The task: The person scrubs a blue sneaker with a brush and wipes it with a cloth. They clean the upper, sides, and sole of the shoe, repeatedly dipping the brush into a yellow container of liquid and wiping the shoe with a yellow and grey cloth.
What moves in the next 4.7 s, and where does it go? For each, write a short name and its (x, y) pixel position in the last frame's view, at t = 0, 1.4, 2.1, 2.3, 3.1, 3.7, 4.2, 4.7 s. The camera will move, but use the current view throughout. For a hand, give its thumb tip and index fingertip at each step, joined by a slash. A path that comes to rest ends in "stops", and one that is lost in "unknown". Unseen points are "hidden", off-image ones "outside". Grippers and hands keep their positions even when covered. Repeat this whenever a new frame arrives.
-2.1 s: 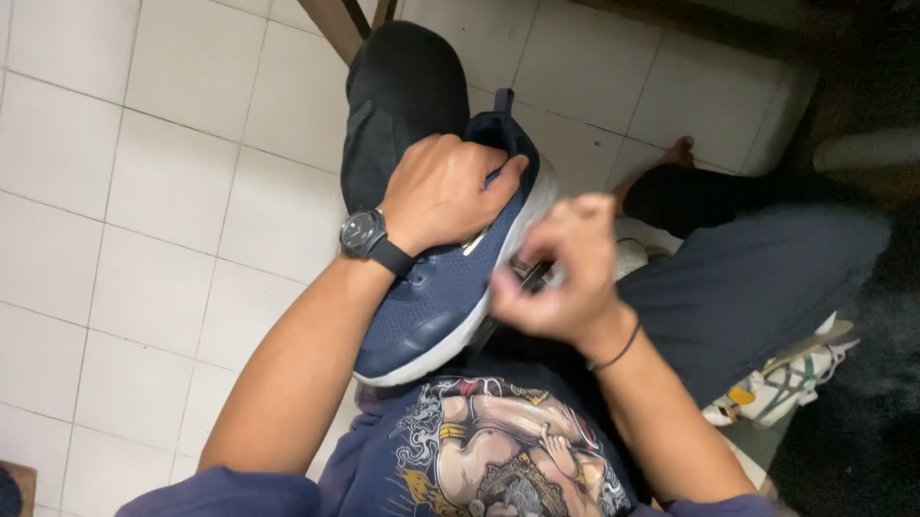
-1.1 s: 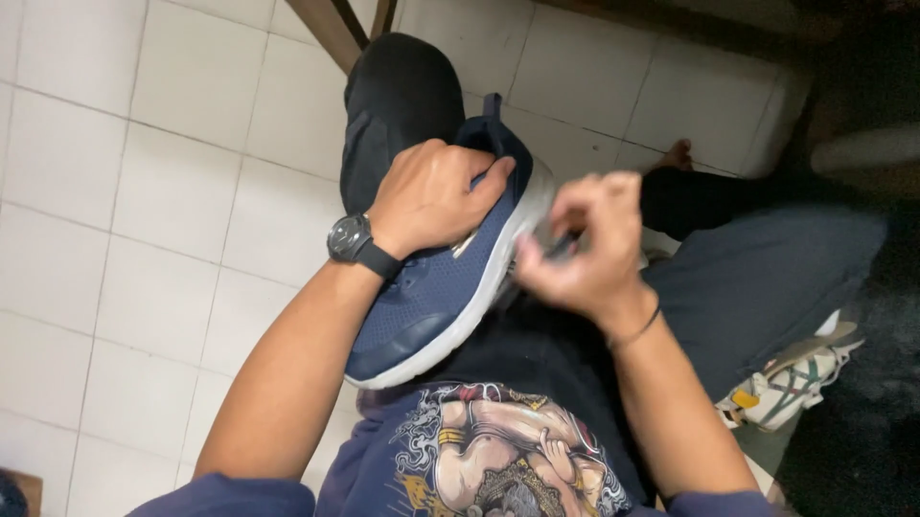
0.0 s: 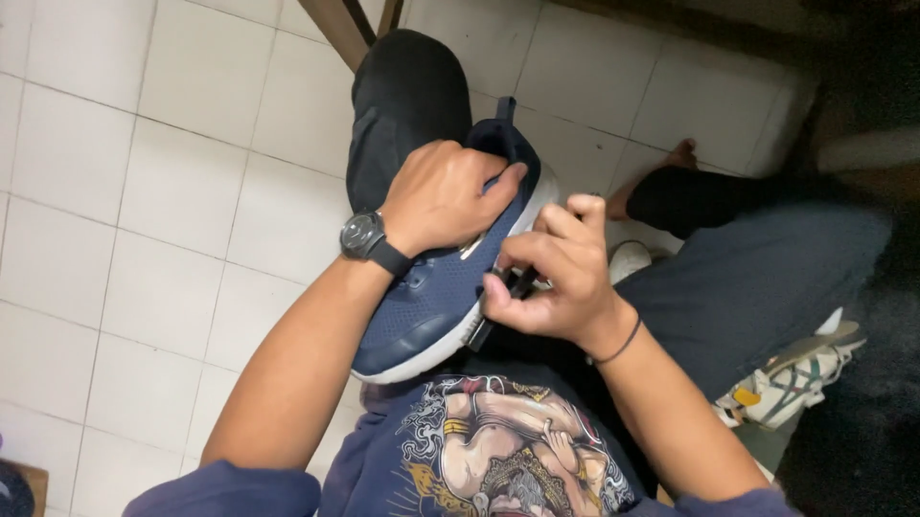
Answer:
blue sneaker with white sole: (456, 270) (440, 272) (440, 278) (437, 261) (441, 274) (436, 274) (436, 273) (446, 266)
black cleaning brush: (515, 292) outside outside hidden hidden hidden hidden hidden
yellow and grey cloth: hidden outside outside outside (559, 169) (505, 259) (506, 255) (543, 281)
left hand: (521, 174)/(481, 203) (490, 161)/(438, 195) (496, 170)/(438, 210) (489, 166)/(461, 197) (499, 176)/(461, 201) (497, 172)/(460, 204) (503, 177)/(469, 201) (503, 175)/(468, 201)
right hand: (479, 275)/(499, 268) outside unknown

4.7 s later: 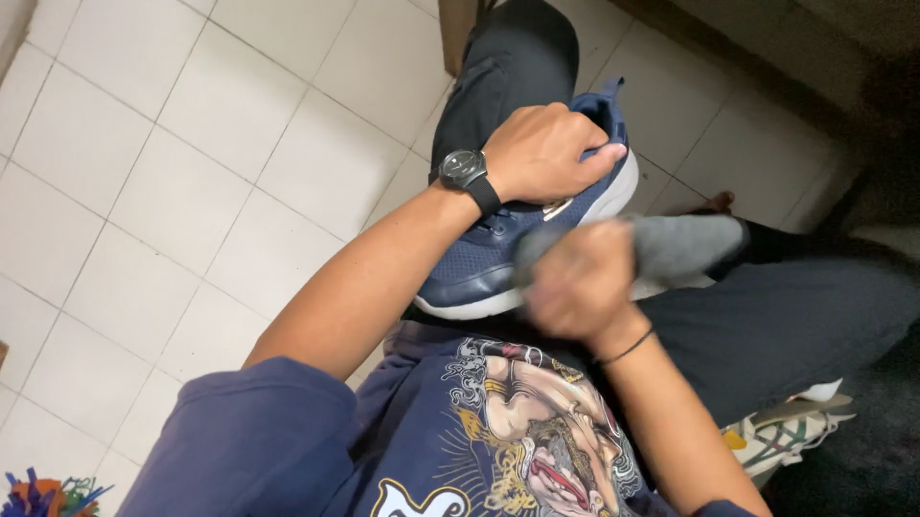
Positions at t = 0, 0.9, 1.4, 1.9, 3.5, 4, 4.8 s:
blue sneaker with white sole: (529, 223) (491, 200) (474, 183) (502, 195) (720, 171) (722, 217) (746, 244)
yellow and grey cloth: (640, 251) (843, 129) outside stops
left hand: (618, 148)/(569, 166) (515, 136)/(441, 164) (508, 108)/(441, 155) (577, 131)/(499, 130) (722, 272)/(819, 78) (733, 293)/(806, 157) (766, 363)/(778, 243)
right hand: (586, 308)/(563, 336) outside unknown

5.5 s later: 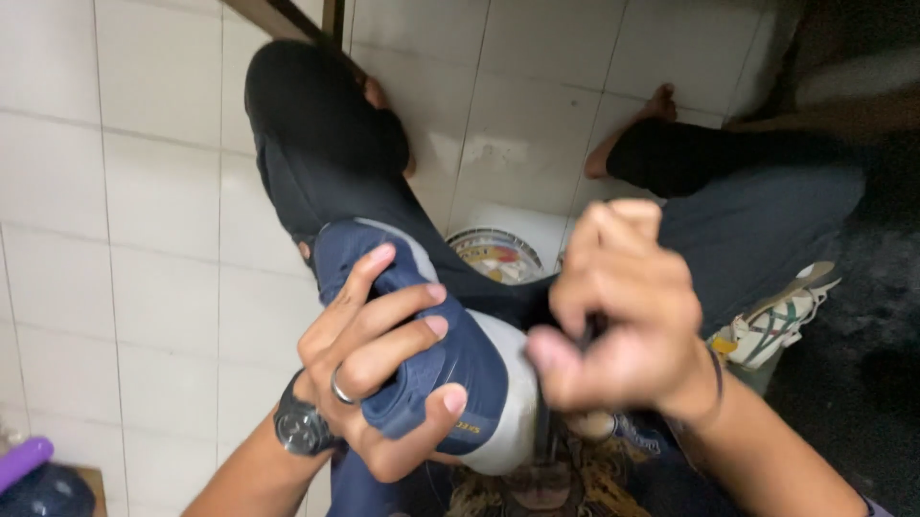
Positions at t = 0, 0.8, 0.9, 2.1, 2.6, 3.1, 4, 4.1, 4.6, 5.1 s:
blue sneaker with white sole: (431, 359) (425, 358) (420, 355) (459, 324) (464, 318) (468, 317) (489, 276) (490, 263) (505, 256) (511, 249)
black cleaning brush: (558, 409) (547, 396) (549, 391) (589, 346) (605, 305) (609, 266) (686, 247) (615, 325) (668, 298) (743, 260)
left hand: (444, 392)/(458, 406) (447, 398)/(462, 399) (447, 437)/(460, 389) (491, 438)/(513, 321) (507, 422)/(522, 317) (506, 433)/(521, 310) (557, 344)/(556, 227) (539, 324)/(561, 219) (565, 323)/(560, 196) (563, 311)/(556, 178)
right hand: (523, 324)/(572, 333) (507, 311)/(548, 321) (511, 288)/(551, 300) (563, 275)/(606, 288) (558, 267)/(604, 280) (586, 218)/(636, 231) (688, 192)/(738, 239) (598, 279)/(639, 304) (649, 247)/(682, 278) (728, 202)/(762, 243)

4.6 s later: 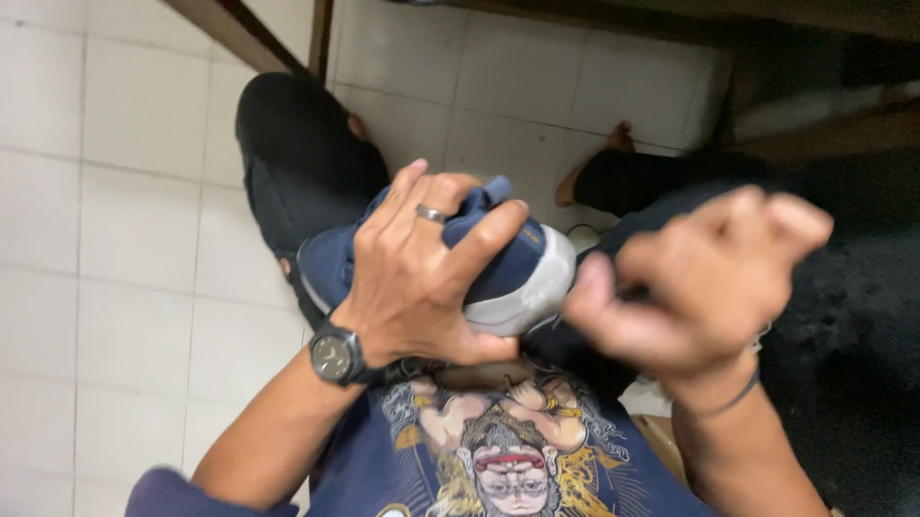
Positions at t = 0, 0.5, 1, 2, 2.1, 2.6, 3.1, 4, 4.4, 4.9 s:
blue sneaker with white sole: (474, 263) (479, 256) (478, 251) (459, 312) (450, 325) (417, 354) stops
black cleaning brush: (618, 294) (677, 258) (657, 266) (598, 337) (610, 293) (547, 369) (540, 348) (533, 378) (532, 367) (525, 361)
left hand: (532, 323)/(520, 207) (529, 312)/(515, 190) (527, 301)/(511, 181) (487, 414)/(472, 298) (475, 441)/(459, 329) (407, 386)/(394, 336) (398, 380)/(406, 391) (421, 373)/(426, 393) (434, 438)/(432, 389) (434, 426)/(435, 390)
right hand: (599, 250)/(629, 277) (660, 209)/(691, 244) (655, 227)/(684, 258) (579, 276)/(616, 310) (578, 251)/(616, 281) (516, 323)/(561, 337) (506, 309)/(544, 326) (496, 335)/(534, 336) (505, 302)/(539, 320) (478, 321)/(517, 321)

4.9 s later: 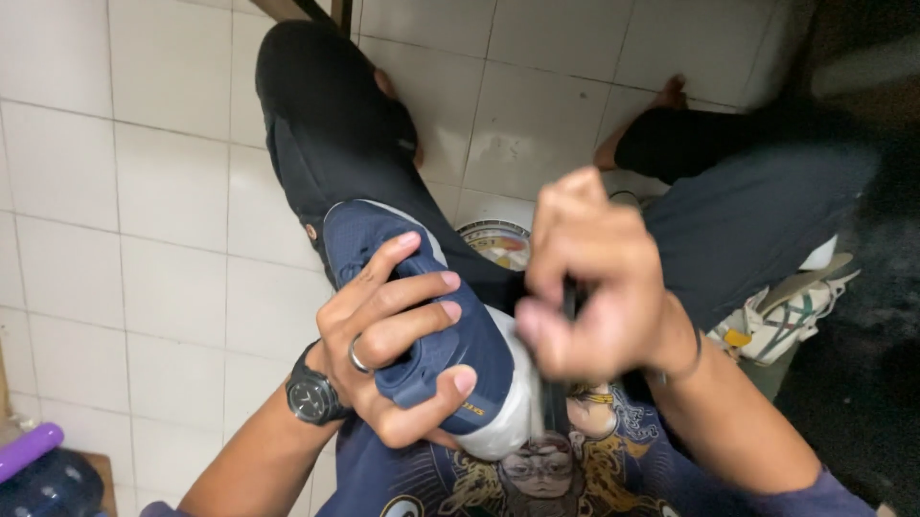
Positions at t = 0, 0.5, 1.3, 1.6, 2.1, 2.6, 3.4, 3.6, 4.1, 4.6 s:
blue sneaker with white sole: (436, 340) (436, 339) (439, 344) (442, 342) (440, 341) (441, 342) (451, 326) (453, 319) (458, 318) (481, 276)
black cleaning brush: (563, 352) (548, 365) (560, 276) (564, 292) (580, 355) (581, 366) (594, 276) (611, 303) (647, 293) (703, 270)
left hand: (458, 417)/(460, 380) (462, 377)/(471, 387) (463, 474)/(463, 377) (462, 464)/(461, 370) (455, 460)/(457, 369) (450, 464)/(448, 372) (465, 454)/(451, 342) (480, 443)/(463, 327) (490, 435)/(466, 298) (556, 352)/(553, 224)
right hand: (511, 304)/(555, 305) (496, 325)/(544, 319) (526, 245)/(573, 248) (520, 262)/(565, 274) (544, 291)/(591, 304) (556, 304)/(593, 316) (578, 234)/(607, 264) (597, 242)/(626, 274) (645, 229)/(670, 268) (687, 204)/(738, 247)

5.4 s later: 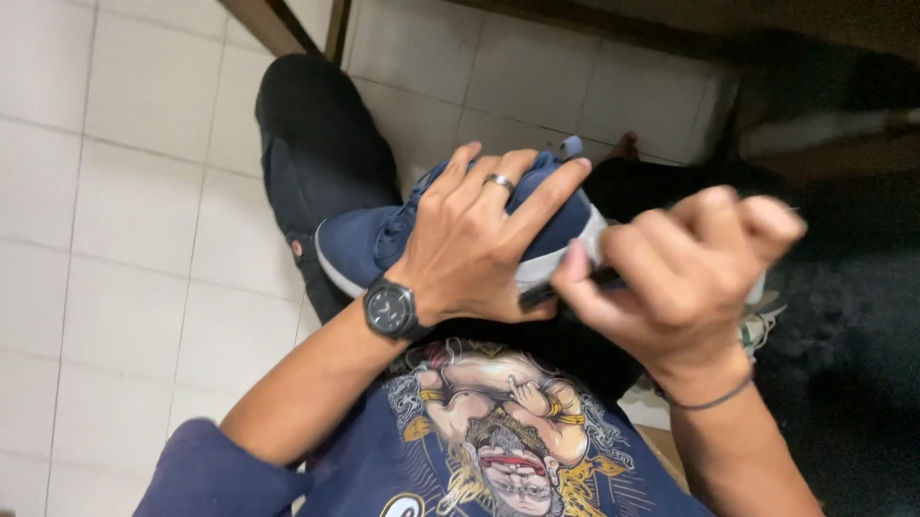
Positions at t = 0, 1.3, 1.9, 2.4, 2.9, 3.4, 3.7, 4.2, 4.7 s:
blue sneaker with white sole: (496, 230) (520, 220) (518, 219) (523, 206) (505, 213) (422, 235) (241, 240) (315, 264) (423, 308)
black cleaning brush: (597, 279) (670, 250) (677, 247) (704, 229) (692, 234) (744, 119) outside outside outside
yellow and grey cloth: hidden outside outside outside outside outside outside hidden (523, 216)
left hand: (558, 282)/(581, 162) (574, 263)/(586, 136) (560, 262)/(566, 124) (559, 258)/(561, 115) (536, 273)/(536, 127) (463, 309)/(407, 147) (316, 339)/(157, 133) (404, 368)/(284, 173) (485, 380)/(422, 262)
right hand: (588, 234)/(624, 271) (684, 208)/(703, 253) (689, 203)/(701, 245) (712, 182)/(735, 228) (683, 174)/(691, 227) (784, 97)/(766, 130) outside unknown

